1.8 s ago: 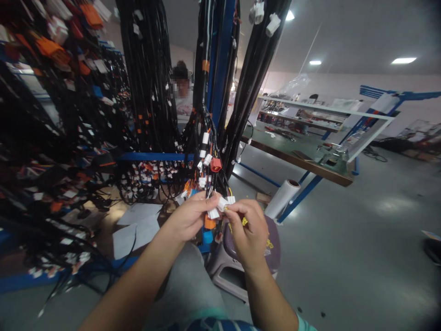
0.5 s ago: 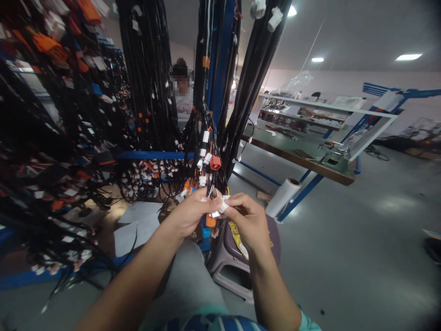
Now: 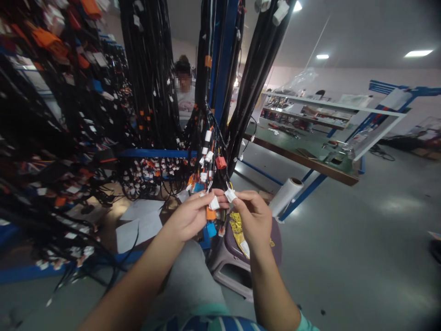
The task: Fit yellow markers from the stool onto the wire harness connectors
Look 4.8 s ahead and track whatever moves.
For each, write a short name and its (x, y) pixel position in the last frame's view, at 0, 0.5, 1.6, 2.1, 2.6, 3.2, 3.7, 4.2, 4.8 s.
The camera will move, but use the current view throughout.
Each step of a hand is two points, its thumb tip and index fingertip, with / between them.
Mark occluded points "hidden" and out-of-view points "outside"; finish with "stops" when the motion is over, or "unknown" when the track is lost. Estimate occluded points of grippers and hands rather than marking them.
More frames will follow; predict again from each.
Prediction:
black wire harness with coloured connectors: (211, 167) (206, 165) (221, 162) (219, 163) (217, 163) (217, 167) (213, 167) (214, 166) (217, 166)
small yellow marker: hidden hidden hidden hidden (260, 223) (248, 219) (229, 212) (231, 209) (236, 210)
left hand: (220, 195)/(222, 196) (211, 205)/(213, 190) (221, 196)/(223, 194) (221, 193)/(220, 192) (221, 196)/(221, 196) (232, 202)/(226, 207) (229, 192)/(223, 213) (230, 193)/(228, 218) (234, 190)/(228, 207)
right hand: (235, 199)/(231, 198) (269, 218)/(268, 220) (250, 237)/(252, 236) unknown

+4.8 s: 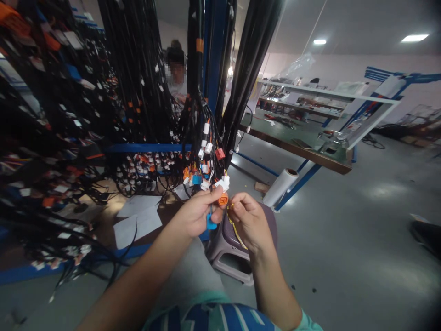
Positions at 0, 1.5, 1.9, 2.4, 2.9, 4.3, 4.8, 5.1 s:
small yellow marker: hidden hidden hidden hidden hidden (242, 216) (234, 215) (231, 210)
left hand: (229, 185)/(224, 202) (240, 200)/(233, 198) (240, 196)/(233, 204) (236, 196)/(234, 211) (241, 198)/(231, 210) (216, 190)/(220, 196) (221, 198)/(224, 197) (223, 192)/(221, 200)
right hand: (235, 201)/(233, 205) (232, 206)/(229, 209) (232, 206)/(234, 206) (229, 209)/(227, 198) (228, 205)/(227, 199) (248, 214)/(241, 216) (235, 216)/(234, 212) (232, 212)/(233, 211)

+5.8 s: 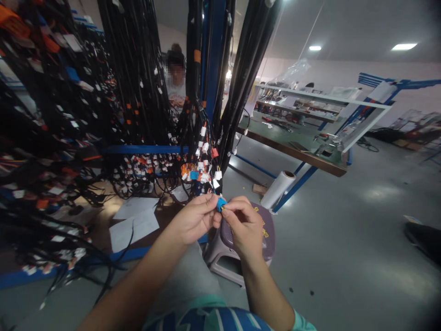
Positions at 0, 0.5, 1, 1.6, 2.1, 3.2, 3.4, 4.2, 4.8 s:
black wire harness with coloured connectors: (206, 161) (207, 161) (207, 161) (209, 165) (202, 169) (209, 173) (207, 170) (191, 172) (185, 172)
left hand: (226, 196)/(220, 205) (227, 201)/(221, 209) (229, 202)/(219, 210) (230, 221)/(226, 227) (218, 234)/(214, 226) (194, 183)/(194, 183) (193, 185)/(193, 183) (176, 162)/(189, 182) (170, 162)/(193, 165)
right hand: (223, 209)/(223, 210) (221, 213)/(225, 206) (221, 212)/(227, 209) (231, 166)/(230, 162) (202, 142)/(198, 138) (220, 128)/(201, 128) (213, 128)/(194, 132) (195, 134)/(186, 135) (185, 135)/(183, 135)

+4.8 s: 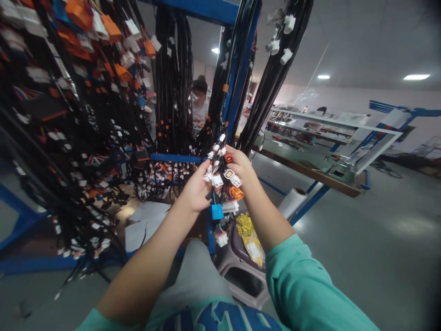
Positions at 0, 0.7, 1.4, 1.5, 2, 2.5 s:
left hand: (213, 162)/(231, 164) (210, 166)/(219, 164) (205, 162)/(226, 158) (203, 161)/(225, 158) (214, 170)/(230, 172) (233, 191)/(230, 196)
right hand: (219, 145)/(219, 144) (217, 144)/(220, 145) (217, 143)/(219, 145) (217, 143)/(219, 144) (220, 146)/(219, 144) (235, 136)/(246, 111)

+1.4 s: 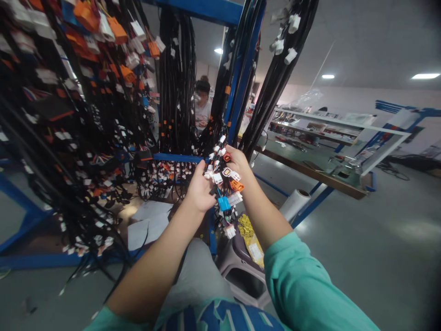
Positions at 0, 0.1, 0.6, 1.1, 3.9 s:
left hand: (207, 162)/(228, 158) (206, 161)/(228, 158) (216, 170)/(233, 172) (236, 191)/(233, 196) outside
right hand: (220, 143)/(222, 145) (220, 143)/(222, 144) (222, 146)/(221, 144) (238, 136)/(249, 111) unknown

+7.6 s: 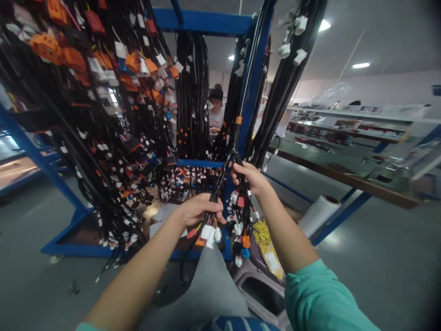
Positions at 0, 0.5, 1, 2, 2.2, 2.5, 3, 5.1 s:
black wire harness with coloured connectors: (226, 188) (227, 190) (224, 188) (226, 187) (226, 187) (224, 186) (224, 185) (253, 188)
left hand: (223, 209)/(220, 209) (223, 226)/(235, 224) (226, 222)/(229, 218) (222, 215)/(229, 218) (222, 214)/(232, 218) (219, 212)/(235, 216) (219, 210)/(231, 211) (260, 217)/(261, 217)
right hand: (233, 165)/(230, 166) (228, 164)/(232, 166) (241, 186)/(243, 176) (239, 214)/(233, 211) (239, 212)/(233, 209) (244, 210)/(237, 208) (226, 231)/(221, 215) (304, 231)/(299, 228)

